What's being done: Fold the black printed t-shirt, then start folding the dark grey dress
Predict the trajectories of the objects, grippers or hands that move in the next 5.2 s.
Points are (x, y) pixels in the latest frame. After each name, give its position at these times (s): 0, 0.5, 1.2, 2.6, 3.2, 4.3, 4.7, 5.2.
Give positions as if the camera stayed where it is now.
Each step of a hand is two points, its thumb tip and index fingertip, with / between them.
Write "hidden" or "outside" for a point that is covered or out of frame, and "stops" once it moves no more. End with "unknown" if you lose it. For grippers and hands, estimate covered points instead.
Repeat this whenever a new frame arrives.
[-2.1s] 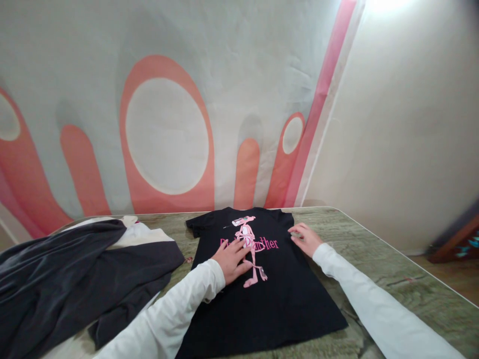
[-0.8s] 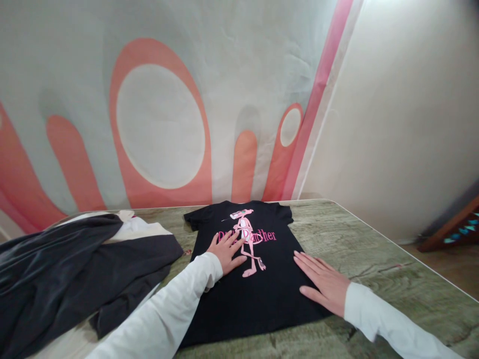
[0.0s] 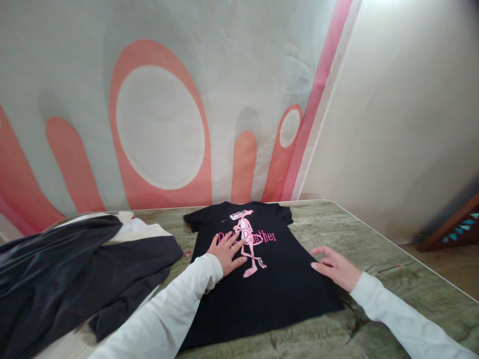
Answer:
right hand: (311, 265)/(310, 257) (306, 259)/(302, 249) (281, 236)/(283, 225) (283, 213)/(282, 213) (289, 212)/(287, 211) (241, 237)/(236, 230) stops

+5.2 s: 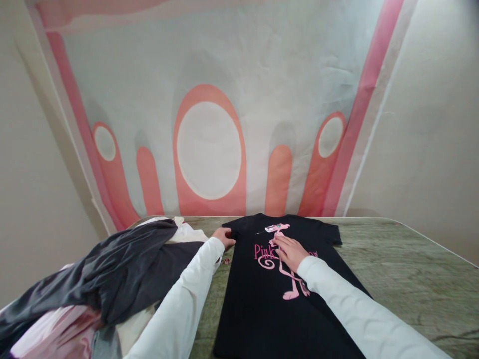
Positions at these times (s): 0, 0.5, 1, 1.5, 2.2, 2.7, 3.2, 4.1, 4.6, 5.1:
left hand: (233, 241)/(234, 239) (224, 234)/(227, 237) (232, 229)/(223, 221) (252, 232)/(252, 223) (271, 248)/(266, 234) (272, 248)/(268, 235) unknown

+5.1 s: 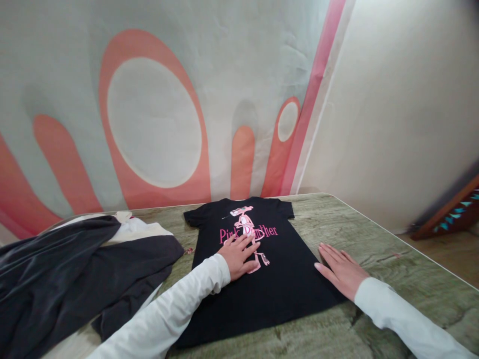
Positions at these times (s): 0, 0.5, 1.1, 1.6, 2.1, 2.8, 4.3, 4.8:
left hand: (258, 263)/(260, 244) (258, 263)/(261, 243) (258, 263)/(261, 244) (260, 267)/(261, 250) (266, 281)/(262, 253) unknown
right hand: (317, 265)/(317, 249) (319, 259)/(317, 252) (315, 258)/(314, 249) (321, 268)/(318, 256) (319, 267)/(313, 255) (260, 218)/(263, 209) (226, 204)/(221, 202) (217, 208)/(218, 208)

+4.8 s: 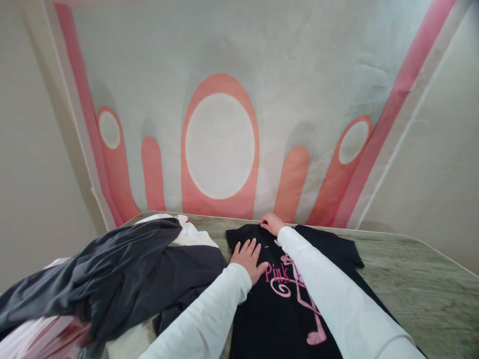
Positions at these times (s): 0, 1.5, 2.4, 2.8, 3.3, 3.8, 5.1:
left hand: (269, 264)/(261, 245) (269, 264)/(257, 245) (263, 234)/(259, 225) (265, 267)/(262, 250) (255, 262)/(238, 245) (254, 261)/(238, 244) (278, 284)/(270, 260)
right hand: (262, 225)/(262, 226) (257, 234)/(256, 225) (272, 278)/(270, 257) (273, 279)/(270, 258) unknown

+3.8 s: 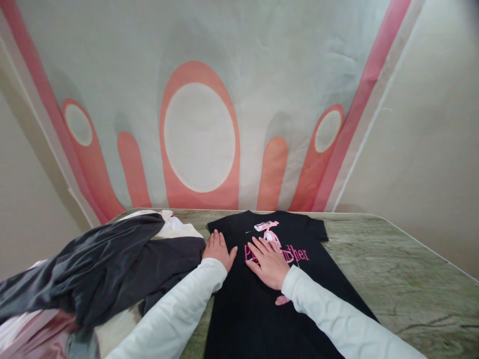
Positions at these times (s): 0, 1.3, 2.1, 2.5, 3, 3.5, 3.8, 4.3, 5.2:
left hand: (235, 248)/(220, 234) (254, 266)/(249, 246) (251, 265)/(250, 247) (275, 269)/(273, 250) (288, 266)/(287, 247) (314, 331)/(314, 295) (294, 303)/(293, 273) (318, 269)/(313, 254) (319, 228)/(319, 227)
right hand: (249, 262)/(249, 244) (274, 251)/(275, 235) (313, 288)/(312, 261) (314, 293)/(311, 267) (341, 337)/(329, 296) (357, 358)/(340, 309) (366, 311)/(360, 279) (367, 308)/(362, 287) (375, 324)/(365, 293)

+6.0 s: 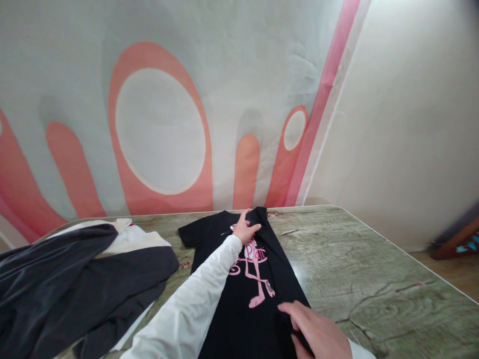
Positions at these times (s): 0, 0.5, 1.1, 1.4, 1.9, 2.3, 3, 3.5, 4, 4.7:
left hand: (259, 227)/(251, 211) (255, 230)/(247, 214) (250, 225)/(244, 211) (247, 228)/(245, 216) (239, 225)/(241, 217) (240, 228)/(242, 221) (237, 224)/(239, 219) (250, 230)/(253, 227) (242, 226)/(239, 219) (244, 229)/(241, 223)
right hand: (303, 341)/(280, 312) (306, 336)/(283, 311) (304, 344)/(283, 328) outside/(278, 334) (278, 250)/(274, 246) (261, 211)/(257, 203) (256, 208)/(254, 206) (261, 212)/(257, 208) (260, 226)/(256, 219) (257, 255)/(263, 257)

